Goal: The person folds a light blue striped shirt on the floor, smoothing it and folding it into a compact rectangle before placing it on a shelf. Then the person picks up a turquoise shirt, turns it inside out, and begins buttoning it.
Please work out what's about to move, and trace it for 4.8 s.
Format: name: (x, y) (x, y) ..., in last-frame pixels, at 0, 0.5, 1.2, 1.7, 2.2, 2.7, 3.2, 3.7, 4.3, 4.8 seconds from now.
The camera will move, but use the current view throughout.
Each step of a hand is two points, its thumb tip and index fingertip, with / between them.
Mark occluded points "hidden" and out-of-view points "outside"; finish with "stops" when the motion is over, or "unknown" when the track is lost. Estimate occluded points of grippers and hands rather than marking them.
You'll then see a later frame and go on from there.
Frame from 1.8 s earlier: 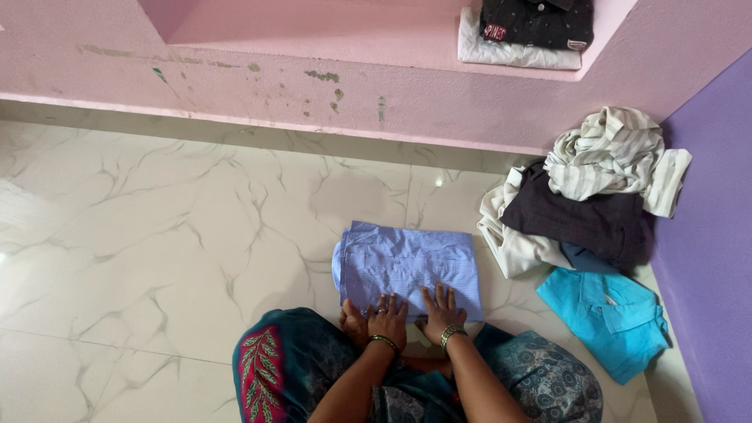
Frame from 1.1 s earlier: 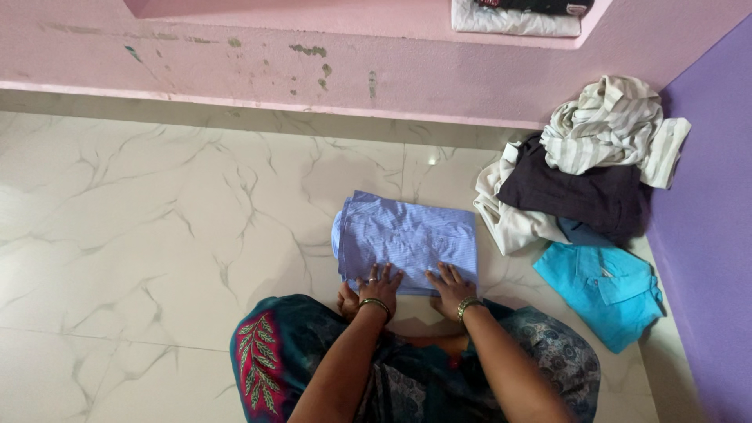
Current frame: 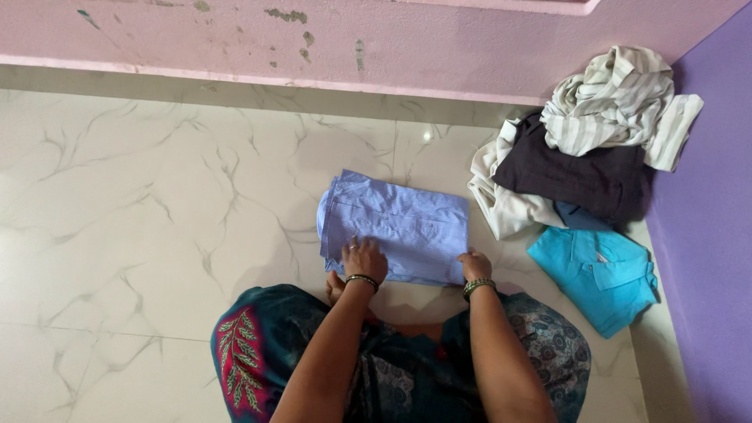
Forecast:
light blue striped shirt: (395, 230) (390, 232) (386, 237) (388, 237) (404, 249) (410, 254) (408, 252) (386, 243) stops
left hand: (381, 255)/(375, 242) (408, 227)/(399, 202) (362, 202)/(344, 183) (399, 241)/(387, 218) (423, 265)/(420, 245) (425, 243)/(420, 225) (407, 239)/(404, 228) (365, 228)/(385, 235) (348, 221)/(345, 230) (354, 236)/(348, 238)
right hand: (457, 254)/(459, 256) (450, 255)/(451, 258) (452, 260)/(454, 256) (444, 249)/(445, 243) (444, 251)/(444, 234) (460, 257)/(456, 244) (451, 255)/(448, 246) (394, 247)/(402, 213) (355, 252)/(367, 223) (360, 267)/(361, 245)

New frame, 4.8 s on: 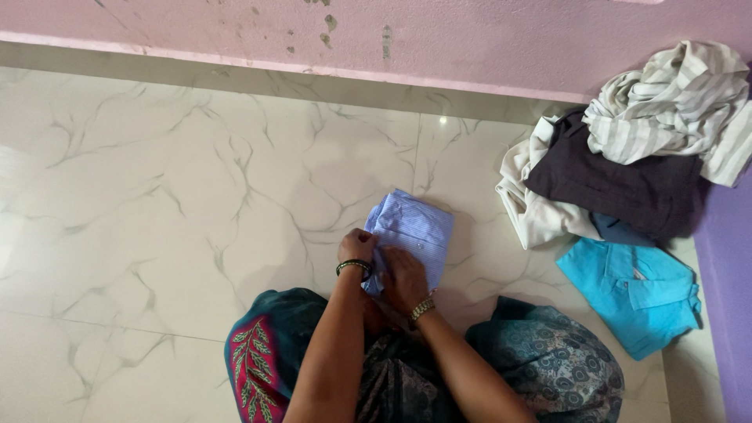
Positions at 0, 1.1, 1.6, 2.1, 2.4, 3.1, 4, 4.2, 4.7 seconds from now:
light blue striped shirt: (410, 242) (421, 251) (437, 256) (443, 251) (442, 256) (438, 257) (440, 251) (440, 249) (445, 246)
left hand: (376, 237)/(369, 237) (390, 250)/(381, 243) (405, 267)/(392, 237) (424, 298)/(422, 264) (431, 304)/(425, 267) (430, 302)/(424, 263) (400, 261)/(397, 251) (398, 259)/(404, 253) (408, 258)/(423, 259)
right hand: (383, 273)/(385, 249) (388, 278)/(401, 247) (409, 284)/(419, 253) (418, 257)/(422, 228) (413, 242)/(413, 218) (454, 219)/(462, 197) (412, 303)/(417, 267) (424, 278)/(420, 256) (433, 270)/(432, 254)

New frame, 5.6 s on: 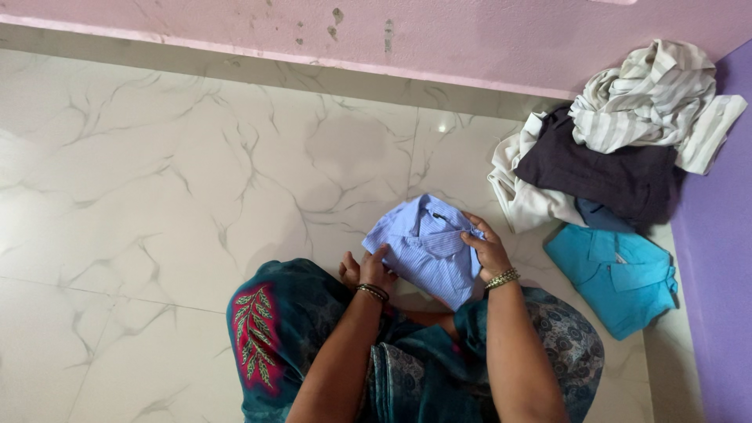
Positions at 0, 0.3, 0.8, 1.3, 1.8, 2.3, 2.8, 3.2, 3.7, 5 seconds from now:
light blue striped shirt: (428, 248) (423, 238) (422, 236) (425, 232) (424, 234) (425, 234) (428, 236) stops
left hand: (384, 246)/(382, 239) (386, 249)/(381, 240) (389, 252)/(381, 246) (394, 262)/(364, 237) (410, 261)/(403, 252) (412, 265)/(405, 235) (411, 266)/(414, 236) (413, 267)/(416, 237) (411, 268)/(416, 239) (412, 271)/(420, 243)
right hand: (460, 235)/(460, 215) (462, 223)/(484, 198) (445, 260)/(446, 250) (440, 258)/(445, 236) (440, 266)/(446, 235) (437, 269)/(440, 237) (428, 263)/(430, 237) (432, 275)/(428, 245) (449, 258)/(453, 236) (458, 210)/(456, 201)

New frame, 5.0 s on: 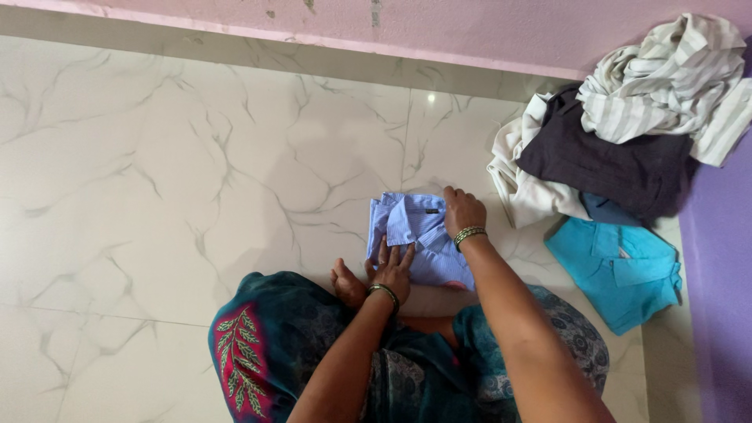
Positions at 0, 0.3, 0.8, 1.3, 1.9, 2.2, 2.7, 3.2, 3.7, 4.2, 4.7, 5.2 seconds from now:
left hand: (405, 274)/(412, 243) (407, 275)/(413, 244) (406, 275)/(412, 244) (408, 275)/(413, 244) (389, 252)/(392, 242) (401, 250)/(396, 225) (419, 252)/(410, 226) (418, 253)/(409, 225) (419, 255)/(409, 225) (417, 259)/(410, 227) (433, 212)/(429, 212) (438, 204)/(431, 203)
right hand: (452, 205)/(449, 196) (449, 200)/(453, 187) (459, 229)/(465, 219) (456, 232)/(456, 223) (415, 249)/(438, 225) (413, 250)/(436, 226) (416, 253)/(431, 226) (439, 241)/(445, 221) (423, 235)/(437, 211) (436, 236)/(440, 216) (417, 252)/(431, 224) (414, 257)/(428, 230)

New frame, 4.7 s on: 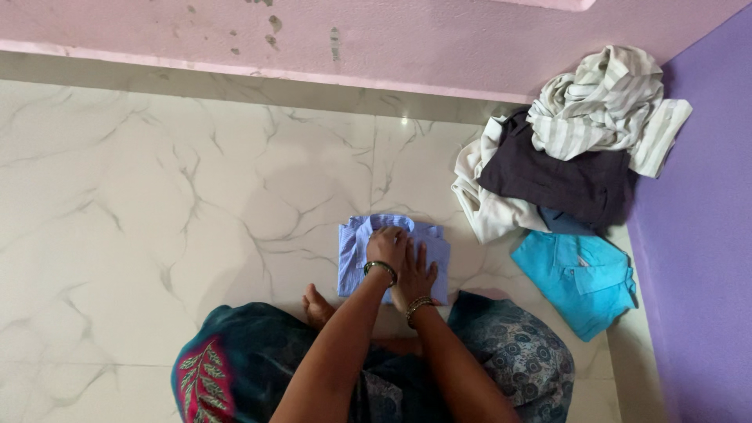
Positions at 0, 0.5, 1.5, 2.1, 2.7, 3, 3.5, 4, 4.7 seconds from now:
light blue striped shirt: (394, 258) (390, 257) (396, 261) (395, 257) (395, 259) (396, 268) (398, 269) (436, 220) outside
left hand: (404, 232)/(400, 231) (409, 223)/(403, 222) (378, 268)/(375, 248) (362, 262)/(361, 247) (368, 270)/(353, 259) (371, 274)/(359, 255) (360, 279)/(353, 252) (377, 239)/(367, 199) outside
right hand: (390, 271)/(403, 243) (388, 276)/(400, 249) (390, 278)/(401, 247) (404, 267)/(410, 242) (424, 273)/(442, 268) (428, 279)/(428, 266) (444, 282)/(447, 253) (504, 232)/(514, 185) outside

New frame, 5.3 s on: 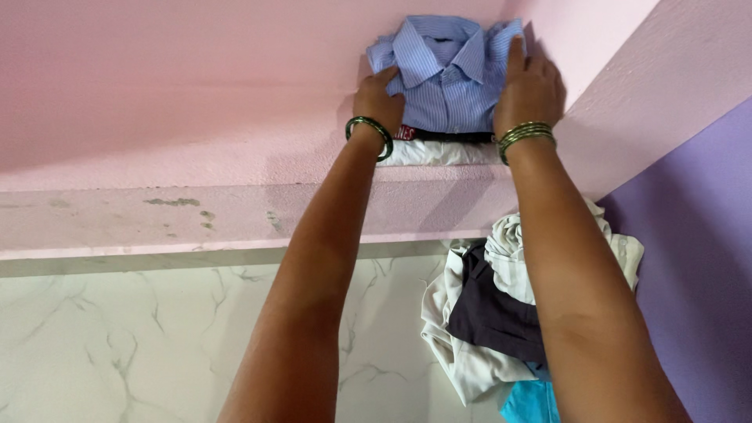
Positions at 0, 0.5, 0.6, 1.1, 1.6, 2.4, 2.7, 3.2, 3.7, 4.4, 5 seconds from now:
light blue striped shirt: (447, 78) (462, 84) (462, 86) (458, 94) (468, 58) hidden hidden hidden hidden hidden hidden
turquoise shirt: (530, 403) (530, 403) (530, 403) (530, 403) (530, 403) (530, 403) (530, 403) outside outside outside outside
left hand: (398, 96)/(395, 65) (454, 107)/(451, 76) (452, 107)/(448, 81) (428, 192)/(428, 151) outside/(291, 407) outside outside outside outside outside outside
right hand: (519, 77)/(521, 32) (469, 89)/(473, 66) (466, 89)/(469, 72) (473, 104)/(481, 86) (470, 344)/(473, 315) (486, 405)/(483, 381) outside/(581, 400) outside outside outside outside/(460, 399)

